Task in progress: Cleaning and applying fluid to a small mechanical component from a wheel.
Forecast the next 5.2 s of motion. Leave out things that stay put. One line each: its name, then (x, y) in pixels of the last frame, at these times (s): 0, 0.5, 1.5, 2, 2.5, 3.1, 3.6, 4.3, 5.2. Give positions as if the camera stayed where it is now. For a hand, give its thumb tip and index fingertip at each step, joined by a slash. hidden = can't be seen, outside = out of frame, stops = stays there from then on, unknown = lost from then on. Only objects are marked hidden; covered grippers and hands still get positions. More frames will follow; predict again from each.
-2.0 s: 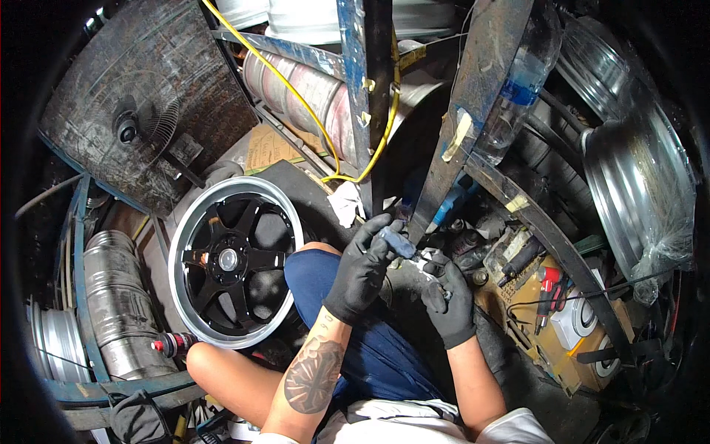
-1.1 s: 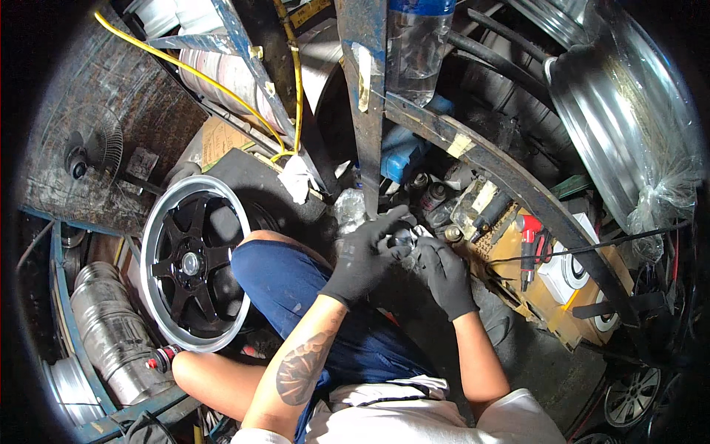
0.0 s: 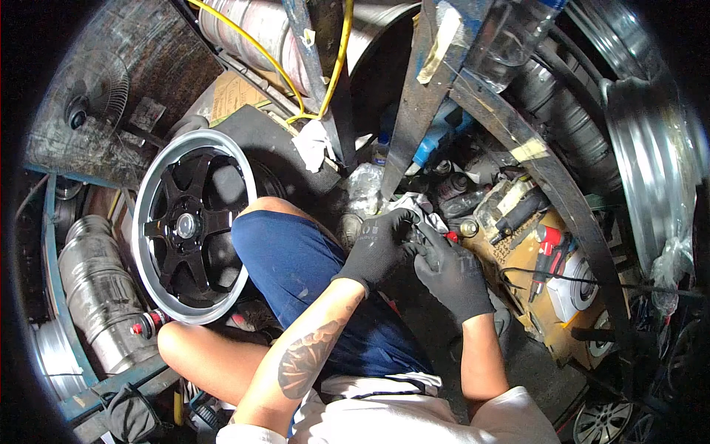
small bluish bottle: (413, 236) hidden hidden hidden hidden hidden hidden hidden (497, 199)
thin paintbrush: hidden hidden (321, 190) (326, 194) (332, 201) (340, 205) hidden hidden (329, 208)
left hand: (417, 245)/(416, 225) (401, 208)/(395, 202) (335, 183)/(342, 183) (345, 189)/(351, 187) (346, 200)/(343, 203) (349, 204)/(347, 204) (352, 205)/(348, 202) (344, 210)/(346, 206) (343, 210)/(347, 214)
right hand: (422, 258)/(427, 226) (413, 242)/(410, 224) (428, 255)/(419, 253) (436, 256)/(432, 244) (429, 241)/(432, 226) (421, 264)/(412, 246) (440, 260)/(437, 245) (429, 257)/(423, 250) (489, 218)/(489, 199)

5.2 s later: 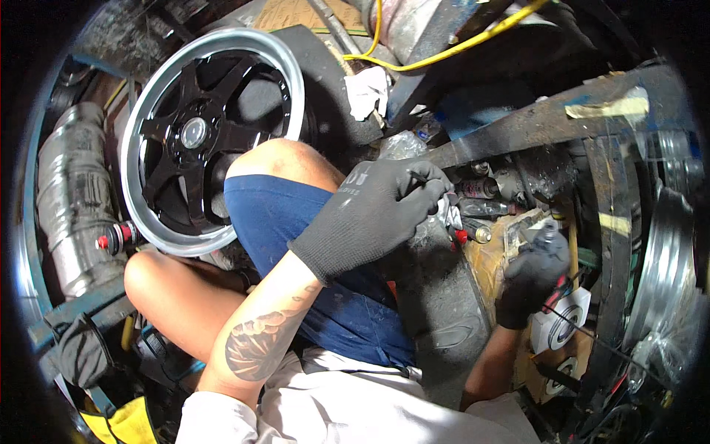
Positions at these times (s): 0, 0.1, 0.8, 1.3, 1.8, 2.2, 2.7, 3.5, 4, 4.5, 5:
small bluish bottle: (547, 235) (539, 238) (468, 259) (491, 245) (484, 219) (480, 239) (466, 198) (453, 184) (447, 178) (448, 176) (454, 191)
thin paintbrush: (419, 178) hidden hidden hidden hidden (521, 209) (473, 278) (469, 232) (460, 230) (463, 227) hidden
left hand: (440, 189)/(432, 192) (462, 194)/(454, 193) (465, 217)/(441, 224) (478, 277)/(481, 260) (459, 241)/(472, 207) (483, 267)/(493, 207) (458, 184)/(485, 176) (443, 173)/(464, 183) (454, 183)/(452, 171) (449, 183)/(458, 152) (448, 191)/(468, 166)
right hand: (537, 251)/(536, 230) (470, 252)/(487, 243) (469, 267)/(469, 244) (500, 265)/(500, 219) (440, 265)/(447, 243) (566, 229)/(565, 212) (540, 259)/(523, 247) (477, 253)/(467, 232) (467, 255)/(475, 226) (475, 255)/(478, 223) (459, 237)/(447, 242)

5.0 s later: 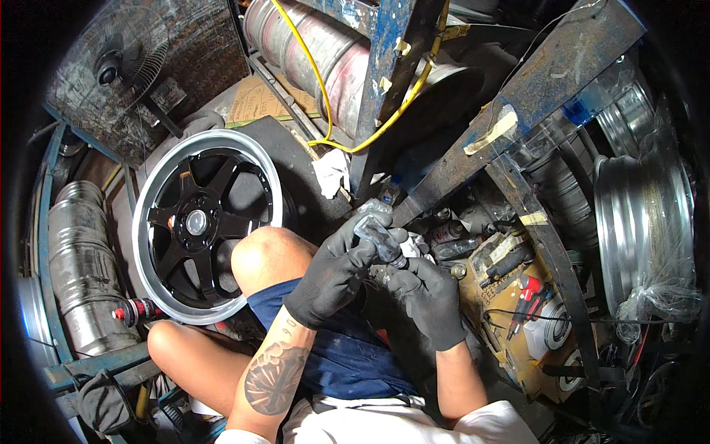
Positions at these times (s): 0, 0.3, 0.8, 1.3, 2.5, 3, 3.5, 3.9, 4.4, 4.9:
small bluish bottle: (379, 240) (378, 237) (376, 236) (379, 238) (424, 263) (454, 269) hidden hidden hidden hidden
thin paintbrush: hidden hidden hidden hidden hidden (421, 268) hidden hidden hidden (365, 240)
left hand: (371, 241)/(390, 219) (371, 239)/(389, 222) (373, 240)/(388, 225) (378, 239)/(389, 229) (424, 275)/(421, 255) (426, 277)/(425, 255) (414, 247)/(415, 240) (403, 239)/(407, 233) (393, 239)/(397, 235) (352, 223)/(363, 219)
right hand: (399, 272)/(396, 279) (410, 275)/(407, 260) (413, 276)/(405, 258) (401, 277)/(400, 269) (430, 271)/(431, 246) (452, 273)/(463, 246) (415, 280)/(420, 270) (431, 304)/(440, 294) (406, 327)/(405, 315) (400, 323)/(398, 311)

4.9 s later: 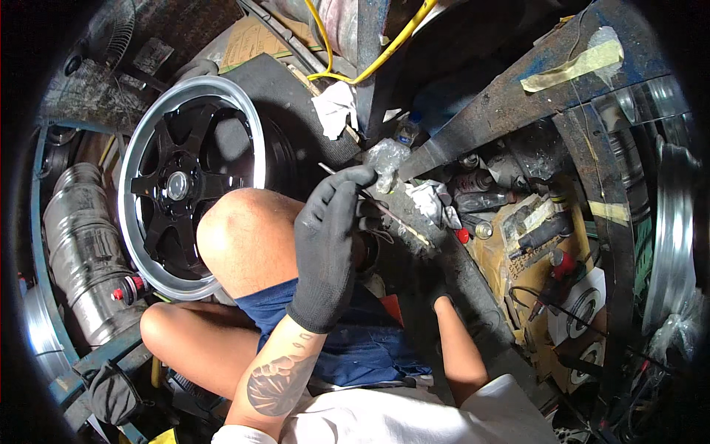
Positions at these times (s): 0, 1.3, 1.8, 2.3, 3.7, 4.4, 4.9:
small bluish bottle: hidden (452, 233) (435, 234) (419, 235) (408, 202) (418, 207) (423, 217)
thin paintbrush: (375, 204) (368, 187) (376, 186) hidden (394, 257) (404, 260) (399, 267)
left hand: (355, 181)/(373, 173) (317, 180)/(337, 157) (352, 177)/(369, 163) (403, 220)/(415, 212) (380, 200)/(399, 192) (406, 216)/(409, 190) (405, 227)/(409, 203)
right hand: (421, 280)/(421, 266) (445, 236)/(455, 222) (434, 232)/(435, 219) (442, 226)/(423, 225) (481, 202)/(490, 165) (460, 215)/(464, 200) (471, 224)/(471, 215)

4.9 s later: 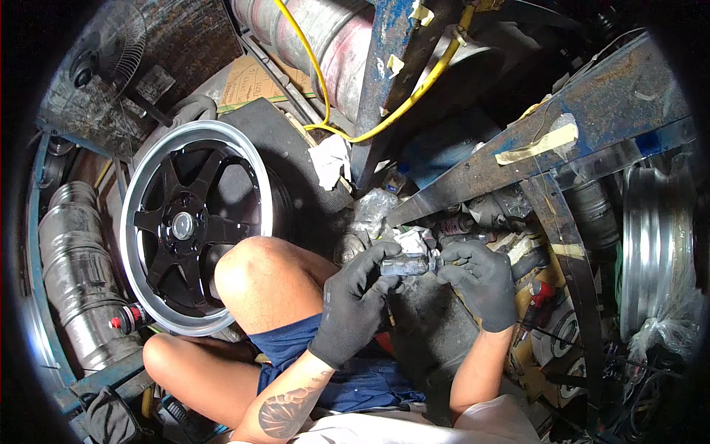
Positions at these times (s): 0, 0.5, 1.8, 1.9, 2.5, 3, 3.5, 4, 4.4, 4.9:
small bluish bottle: (406, 265) (406, 262) (422, 255) (439, 229) hidden hidden hidden hidden hidden hidden
thin paintbrush: (388, 307) (395, 308) hidden hidden hidden hidden (239, 356) hidden hidden hidden
left hand: (391, 275)/(394, 254) (396, 271)/(395, 247) (402, 283)/(411, 256) (403, 271)/(401, 243) (394, 264)/(399, 244) (340, 331)/(346, 309) (209, 329)/(215, 302) (102, 322)/(94, 310) (113, 310)/(111, 303) (72, 308)/(82, 308)
right hand: (447, 267)/(446, 260) (448, 263)/(443, 253) (445, 252)/(440, 256) (449, 232)/(448, 235) (423, 279)/(411, 273) (403, 316)/(393, 314) (297, 344)/(301, 343) (304, 293)/(304, 284) (292, 302)/(308, 288) (178, 295)/(189, 272)

